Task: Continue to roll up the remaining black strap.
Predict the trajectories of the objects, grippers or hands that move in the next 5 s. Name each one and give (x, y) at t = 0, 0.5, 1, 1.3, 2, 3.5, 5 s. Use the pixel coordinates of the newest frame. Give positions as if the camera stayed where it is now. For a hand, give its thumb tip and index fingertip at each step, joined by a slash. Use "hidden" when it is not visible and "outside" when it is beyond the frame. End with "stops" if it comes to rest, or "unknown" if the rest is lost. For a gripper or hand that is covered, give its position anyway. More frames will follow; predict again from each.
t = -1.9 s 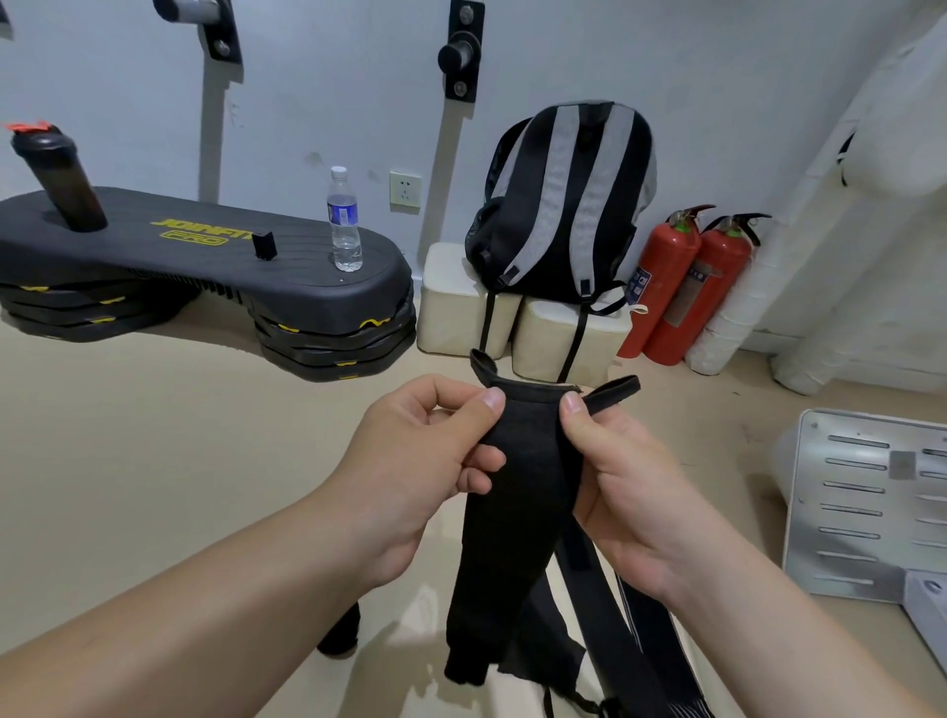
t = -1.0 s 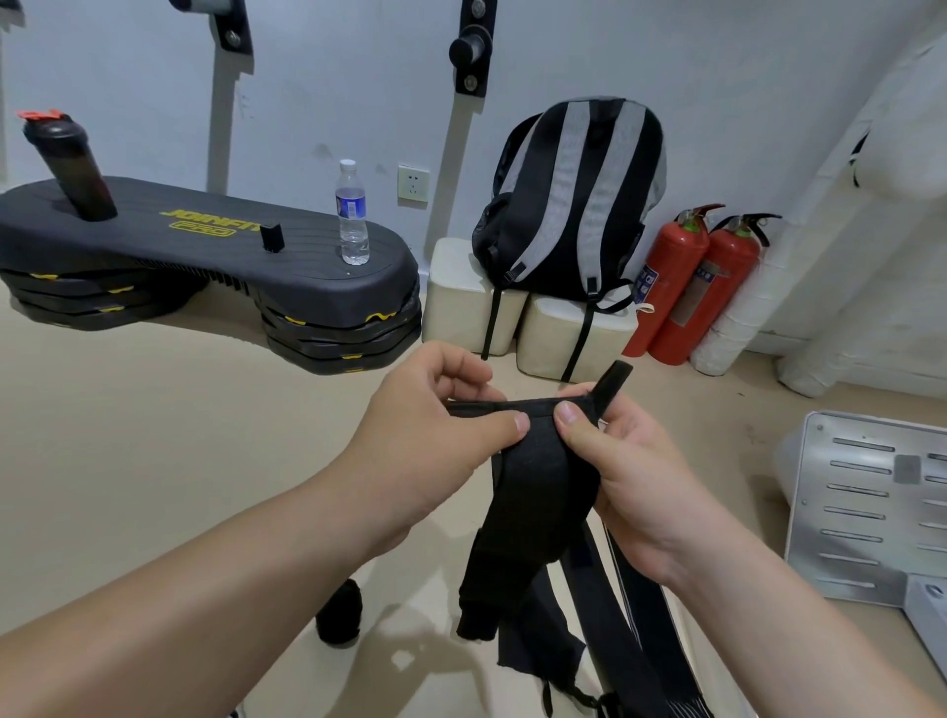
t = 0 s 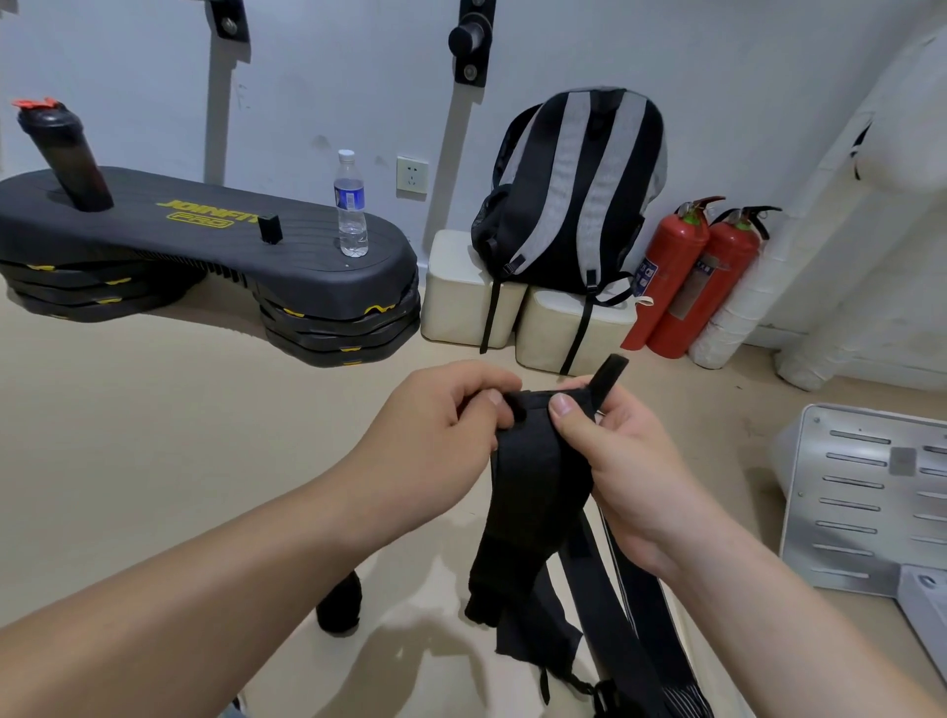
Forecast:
black wrist wrap strap: (530, 496) (515, 517) (489, 489) (490, 495) (487, 507) (482, 528) (518, 497)
left hand: (484, 400)/(521, 391) (516, 401)/(534, 437) (480, 382)/(503, 370) (492, 390)/(517, 383) (511, 400)/(521, 396) (502, 413)/(518, 409) (507, 420)/(537, 420)
right hand: (552, 401)/(544, 398) (549, 398)/(543, 394) (576, 360)/(536, 340) (551, 384)/(540, 365) (535, 410)/(544, 397) (531, 415)/(502, 404) (535, 421)/(520, 410)

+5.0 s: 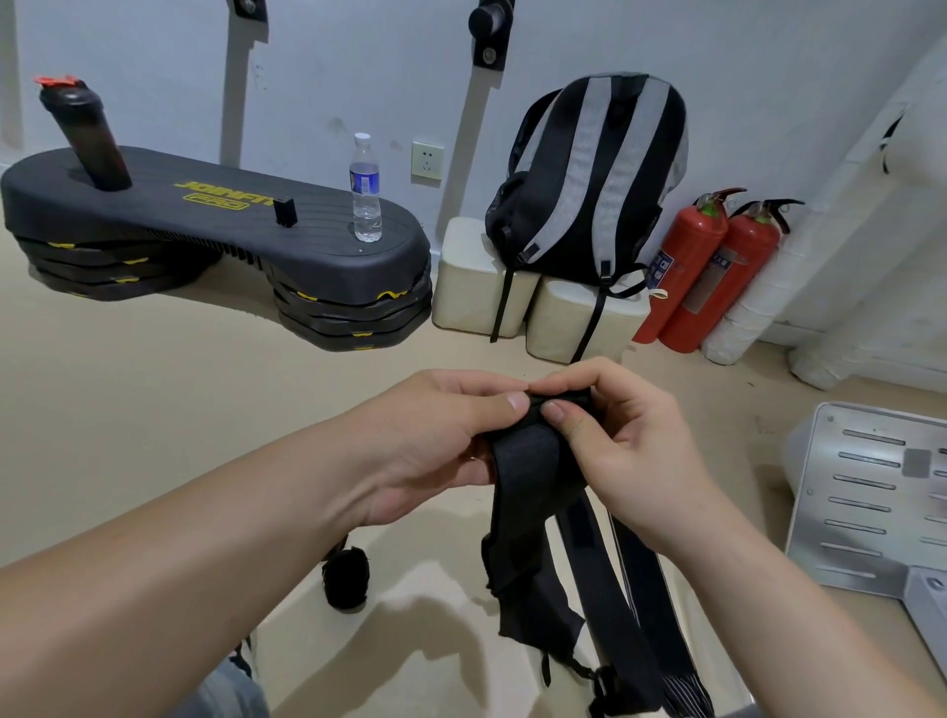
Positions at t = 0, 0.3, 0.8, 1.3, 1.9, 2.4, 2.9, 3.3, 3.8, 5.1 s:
black wrist wrap strap: (530, 481) (525, 479) (525, 495) (524, 465) (536, 469) (517, 475) (501, 449) (516, 477) (502, 483) (532, 453)
left hand: (522, 406)/(551, 406) (519, 387)/(547, 377) (529, 378)/(538, 382) (532, 384)/(534, 384) (537, 374)/(544, 406) (525, 386)/(541, 359) (516, 339)/(522, 378) (537, 382)/(525, 369) (514, 332)/(510, 392) (540, 347)/(532, 345)
right hand: (549, 407)/(535, 396) (552, 395)/(530, 367) (551, 400)/(534, 379) (548, 371)/(509, 378) (537, 402)/(553, 391) (561, 364)/(505, 377) (524, 410)/(517, 366) (548, 360)/(484, 369) (514, 402)/(512, 365) (541, 363)/(519, 359)

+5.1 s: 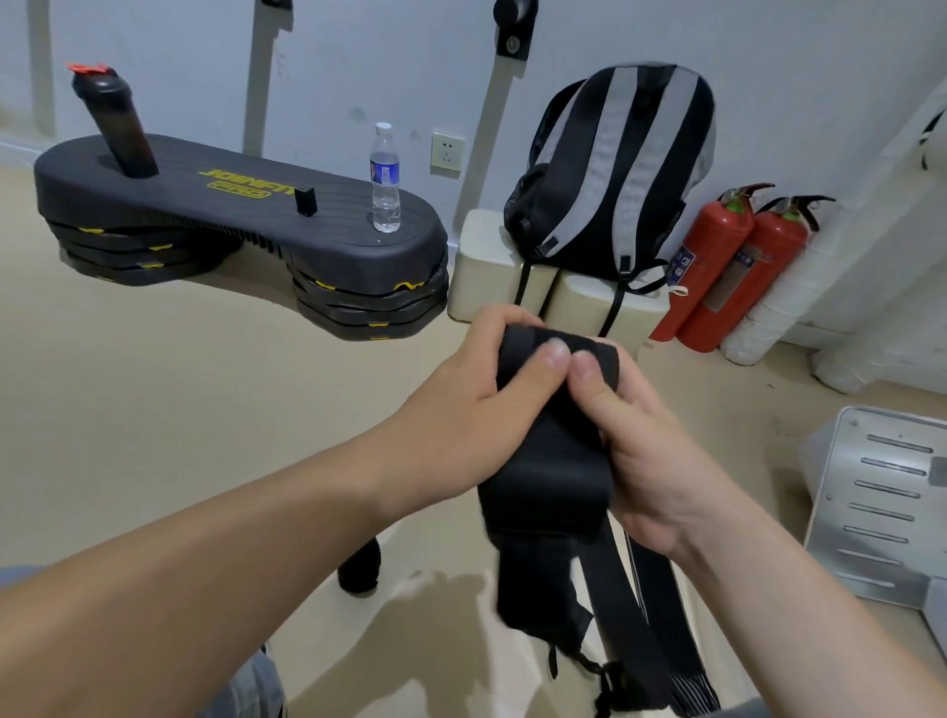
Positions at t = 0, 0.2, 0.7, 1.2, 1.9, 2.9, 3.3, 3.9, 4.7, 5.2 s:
black wrist wrap strap: (550, 444) (531, 430) (545, 419) (572, 395) (575, 382) (545, 404) (538, 386) (544, 397) (672, 508) (497, 467)
left hand: (562, 337)/(553, 336) (545, 301)/(547, 355) (567, 371)/(560, 338) (539, 383)/(538, 386) (550, 412)/(504, 451) (541, 345)/(534, 407) (545, 364)/(521, 350) (559, 442)/(535, 348) (698, 582)/(684, 503) (506, 560)/(510, 439)
right hand: (562, 354)/(539, 350) (536, 415)/(537, 352) (573, 339)/(508, 368) (605, 331)/(559, 353) (611, 332)/(556, 353) (533, 449)/(542, 371) (567, 339)/(513, 368) (555, 372)/(517, 381) (676, 476)/(645, 490) (506, 428)/(501, 441)

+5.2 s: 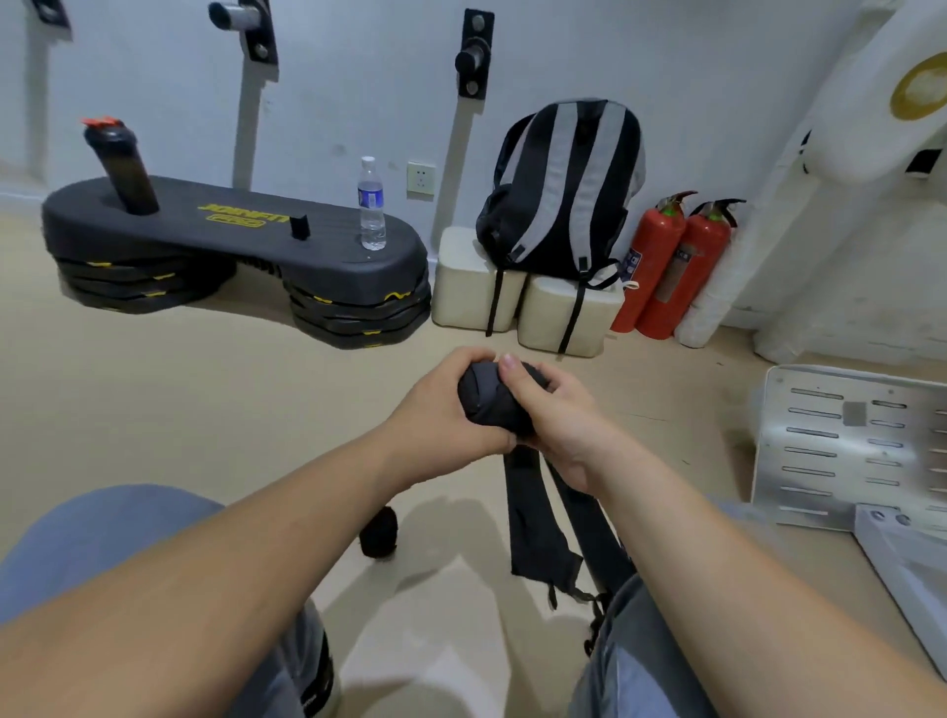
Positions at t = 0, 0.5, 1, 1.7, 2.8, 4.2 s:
black wrist wrap strap: (496, 397) (369, 458) (395, 471) hidden (397, 500) (397, 500)
black wrist wrap strap: (533, 511) (533, 511) (533, 511) (533, 511) (522, 437) (563, 383)
left hand: (509, 441)/(504, 365) (372, 477)/(355, 446) (395, 482)/(378, 467) (414, 483)/(409, 471) (512, 526)/(508, 536) (517, 346)/(533, 348)
right hand: (501, 358)/(497, 376) (385, 437)/(393, 471) (428, 455)/(435, 477) (497, 509)/(493, 526) (533, 533)/(524, 532) (535, 342)/(506, 341)

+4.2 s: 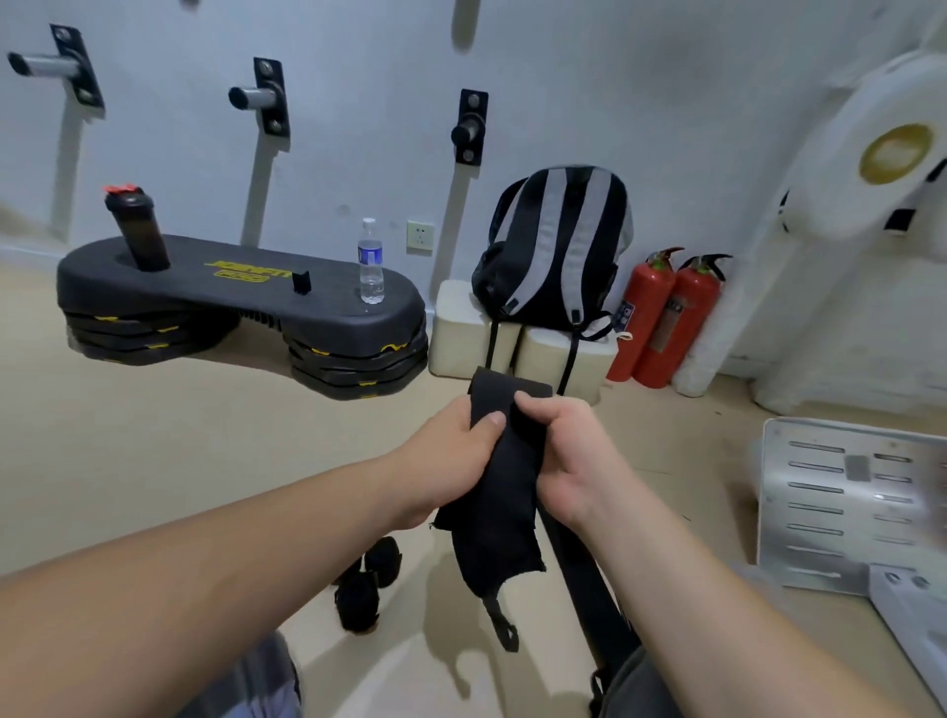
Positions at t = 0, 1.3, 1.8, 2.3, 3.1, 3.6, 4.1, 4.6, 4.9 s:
black wrist wrap strap: (500, 481) (506, 443) (520, 439) (503, 448) (506, 462) (492, 479) (499, 469) (497, 486) (496, 476)
left hand: (496, 410)/(513, 412) (499, 397)/(512, 397) (486, 419)/(522, 390) (490, 401)/(497, 416) (481, 385)/(484, 412) (488, 390)/(494, 390) (496, 393)/(518, 370) (508, 377)/(528, 378) (500, 380)/(492, 380)
right hand: (514, 406)/(485, 405) (516, 391)/(503, 400) (514, 387)/(507, 400) (545, 356)/(508, 382) (519, 388)/(504, 385) (519, 378)/(504, 379) (517, 387)/(511, 369) (518, 392)/(509, 376) (516, 384)/(503, 381)

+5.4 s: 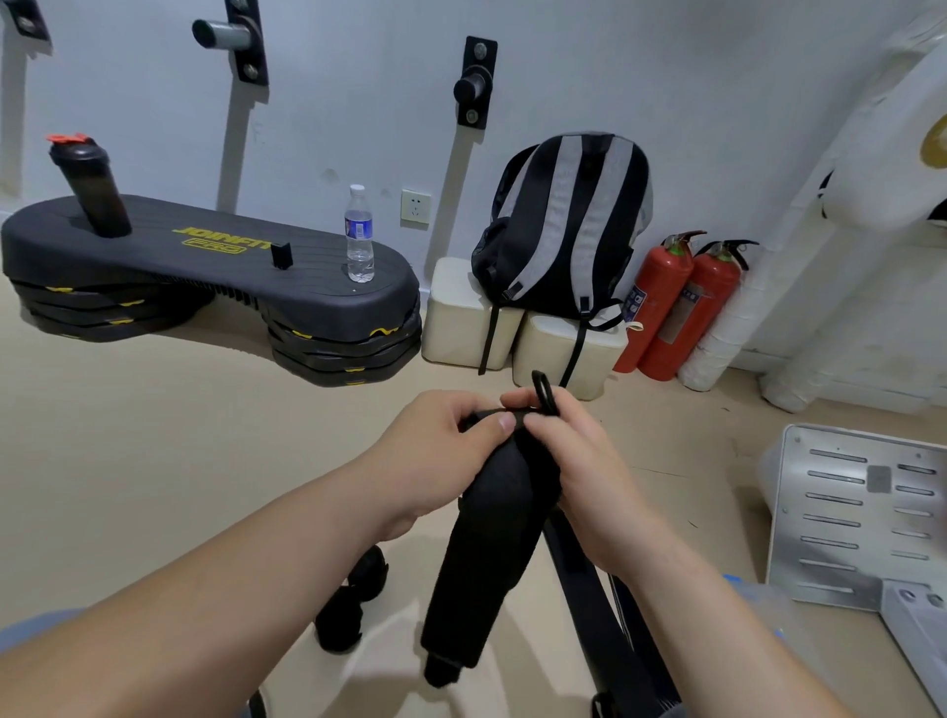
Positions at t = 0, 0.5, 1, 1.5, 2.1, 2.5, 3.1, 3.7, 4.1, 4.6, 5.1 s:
black wrist wrap strap: (491, 530) (493, 514) (519, 516) (481, 531) (524, 541) (493, 510) (523, 518) (491, 499) (492, 521) (498, 491) (494, 505)
left hand: (503, 414)/(519, 429) (510, 401)/(529, 412) (515, 422)/(545, 418) (500, 414)/(536, 395) (521, 419)/(541, 409) (513, 423)/(522, 391) (528, 388)/(537, 407) (506, 375)/(511, 379) (514, 394)/(519, 387) (522, 396)/(523, 389) (514, 367)/(510, 375)
right hand: (520, 414)/(499, 404) (528, 405)/(522, 385) (532, 412)/(536, 412) (534, 422)/(534, 409) (534, 434)/(532, 427) (524, 420)/(533, 375) (533, 429)/(529, 402) (507, 423)/(492, 398) (520, 409)/(494, 399) (524, 429)/(522, 395) (529, 390)/(503, 392)

